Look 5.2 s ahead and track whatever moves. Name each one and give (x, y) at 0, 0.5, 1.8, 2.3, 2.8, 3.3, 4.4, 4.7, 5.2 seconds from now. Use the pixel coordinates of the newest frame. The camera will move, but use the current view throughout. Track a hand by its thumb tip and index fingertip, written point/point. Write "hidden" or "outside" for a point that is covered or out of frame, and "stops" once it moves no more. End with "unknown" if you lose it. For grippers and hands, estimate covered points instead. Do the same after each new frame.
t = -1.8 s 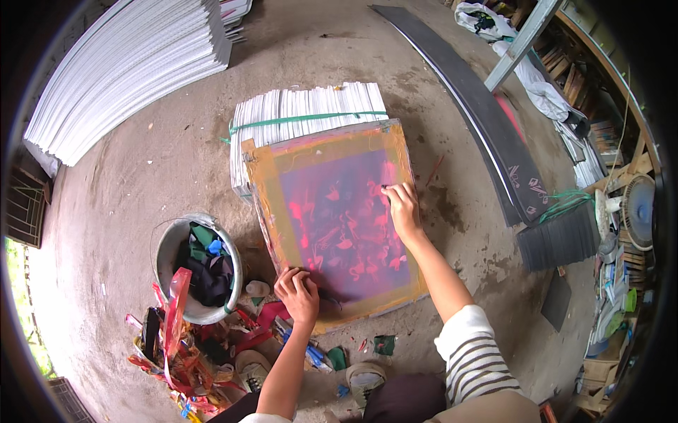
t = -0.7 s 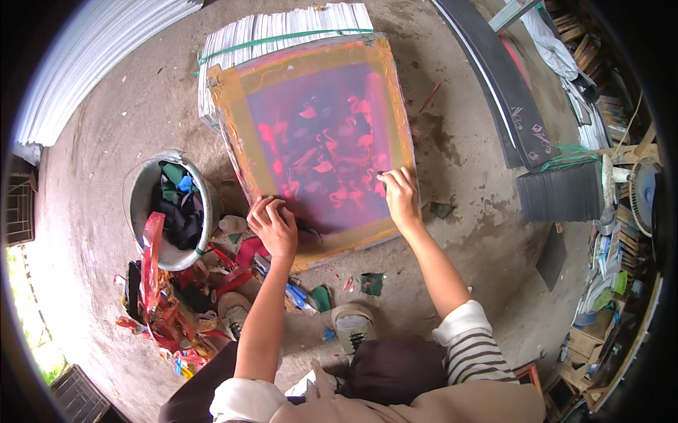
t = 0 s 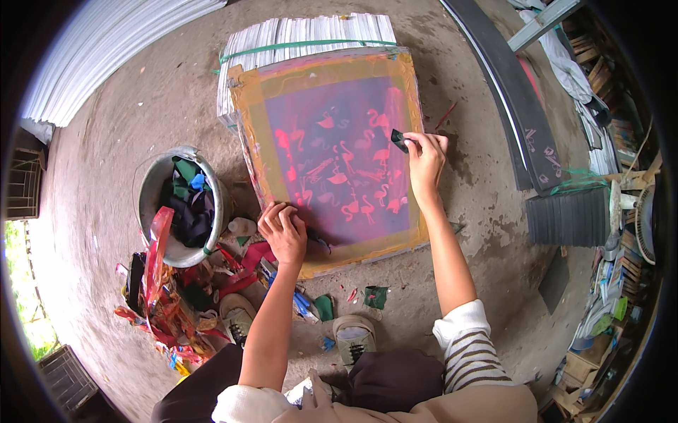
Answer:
small dark green wiping scrap: (399, 140) (401, 127) (400, 170) (410, 213) (400, 176) (399, 175) (388, 88) (395, 216) (387, 140)
right hand: (409, 142)/(407, 136) (394, 139)/(401, 123) (408, 169)/(403, 167) (413, 216)/(410, 211) (407, 183)/(402, 179) (402, 181)/(400, 176) (397, 97)/(392, 96) (400, 221)/(396, 219) (396, 147)/(391, 145)

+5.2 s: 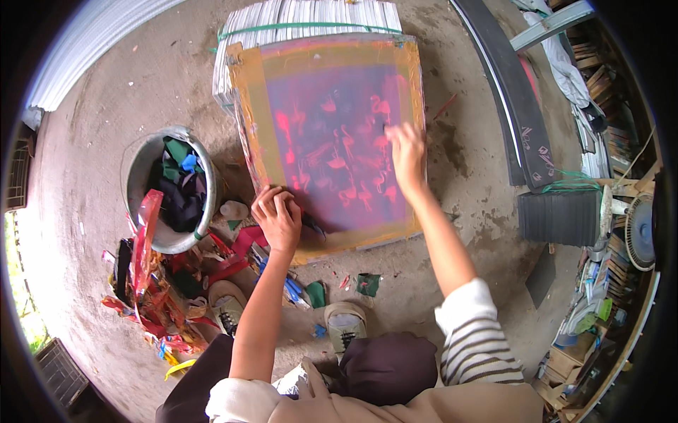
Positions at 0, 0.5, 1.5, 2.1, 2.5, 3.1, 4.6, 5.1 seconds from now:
small dark green wiping scrap: (387, 128) (385, 122) (390, 233) (374, 255) stops
small black cloth: (312, 224) (312, 224) (323, 225) (465, 344) (407, 214) (396, 62) (389, 109) (397, 120)
left hand: (290, 201)/(288, 195) (289, 205)/(288, 199) (318, 219)/(313, 210) (466, 319)/(446, 283) (365, 199)/(347, 184) (282, 159)/(273, 148) (285, 155)/(276, 149) (293, 154)/(282, 146)
right hand: (395, 135)/(390, 133) (394, 129)/(388, 128) (395, 235)/(392, 231) (459, 305)/(451, 275) (401, 198)/(401, 185) (395, 80)/(395, 63) (383, 129)/(390, 107) (391, 141)/(396, 121)

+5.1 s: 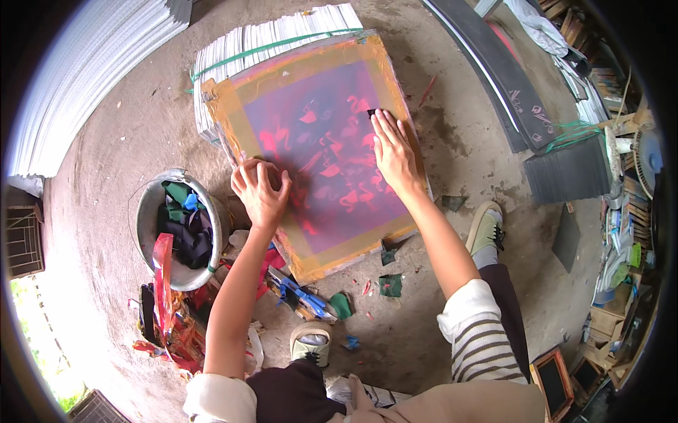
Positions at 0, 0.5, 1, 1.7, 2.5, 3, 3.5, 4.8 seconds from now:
small dark green wiping scrap: (389, 253) (389, 253) (389, 253) (389, 253) (384, 247) (384, 265) (217, 298) hidden
small black cloth: (375, 115) (373, 84) (349, 191) (379, 170) (355, 208) stops
square green cloth scrap: (390, 286) (390, 286) (390, 286) (390, 286) (390, 286) (382, 281) (211, 307) hidden
folded green cloth scrap: (341, 305) (341, 305) (341, 305) (341, 305) (341, 305) (342, 306) (209, 321) hidden
left hand: (284, 173)/(271, 169) (282, 180)/(268, 173) (297, 181)/(276, 142) (317, 209)/(304, 172) (314, 267)/(318, 245) (338, 297)/(346, 291) (224, 304)/(212, 298) (204, 259)/(182, 250)
right hand: (376, 137)/(375, 116) (370, 106)/(373, 83) (352, 213)/(348, 191) (374, 191)/(379, 168) (385, 232)/(386, 226) (380, 285)/(378, 273) (241, 271)/(225, 269) (202, 227)/(203, 218)

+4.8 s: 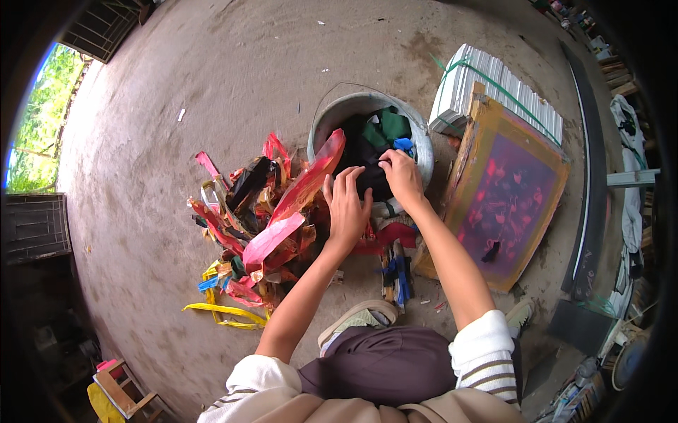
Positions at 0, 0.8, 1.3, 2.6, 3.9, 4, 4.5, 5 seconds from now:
small black cloth: (492, 252) (492, 252) (492, 252) (447, 252) (474, 246) (476, 245) (472, 245) (527, 206)
larger black cloth: (373, 178) (486, 271) (445, 257) stops
small white plastic bottle: (407, 203) (407, 203) (407, 203) (407, 203) (461, 253) (461, 253) (461, 252) (412, 223)
left hand: (368, 191)/(360, 168) (488, 255)/(485, 241) (439, 239)/(452, 225) (438, 257)/(430, 234) (456, 263)/(454, 240) (455, 262)/(453, 242) (451, 258)/(453, 246) (420, 235)/(415, 217)
right hand: (379, 164)/(384, 159) (507, 275)/(509, 268) (483, 264)/(488, 264) (446, 246)/(442, 240) (470, 241)/(466, 235) (474, 241)/(468, 237) (475, 242)/(466, 239) (526, 207)/(524, 202)

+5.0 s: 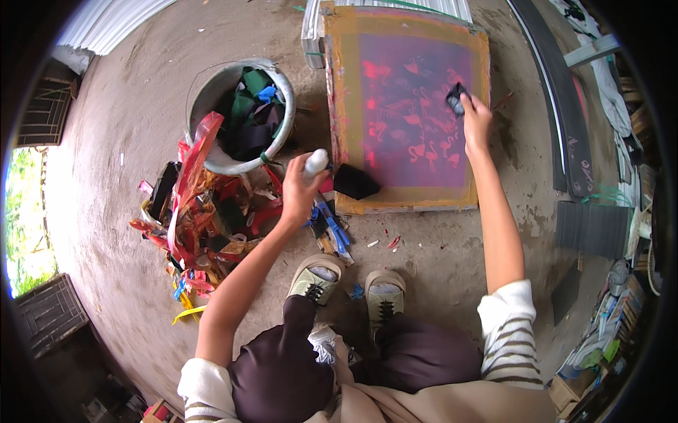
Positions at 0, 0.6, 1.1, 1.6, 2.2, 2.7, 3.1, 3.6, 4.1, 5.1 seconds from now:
small black cloth: (457, 99) (427, 86) (415, 108) (419, 157) (459, 80) (445, 117) (452, 84) (446, 79) (435, 69) (457, 63)
small white plastic bottle: (315, 164) (308, 169) (309, 169) (291, 184) stops
left hand: (331, 173)/(318, 157) (312, 175)/(309, 159) (322, 177)/(316, 157) (361, 152)/(348, 125) (361, 153)/(352, 128) (361, 154)/(354, 129) (362, 153)/(357, 131) (360, 156)/(356, 136) (359, 157)/(358, 139) (363, 156)/(361, 140)
right hand: (455, 100)/(453, 97) (412, 108)/(423, 85) (404, 130)/(409, 106) (413, 170)/(417, 147) (446, 99)/(451, 80) (436, 129)/(443, 106) (444, 94)/(450, 74) (439, 92)/(440, 72) (429, 86)/(435, 68) (444, 85)/(448, 67)

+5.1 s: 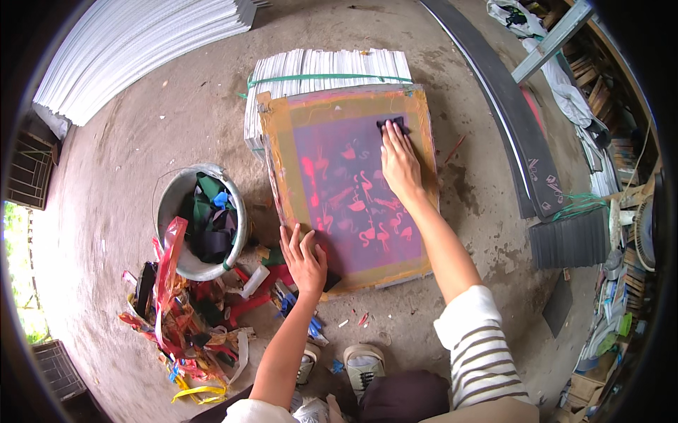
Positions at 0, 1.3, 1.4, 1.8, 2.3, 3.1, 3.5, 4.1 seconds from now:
small black cloth: (392, 128) (395, 252) (392, 222) (376, 214) (389, 166) (384, 225) (392, 240) (392, 236)
right hand: (381, 156)/(383, 136) (383, 272)/(389, 248) (377, 243)/(386, 218) (361, 233)/(370, 209) (377, 189)/(386, 167) (391, 218)/(392, 220) (396, 233)/(393, 232) (395, 234)/(393, 233)

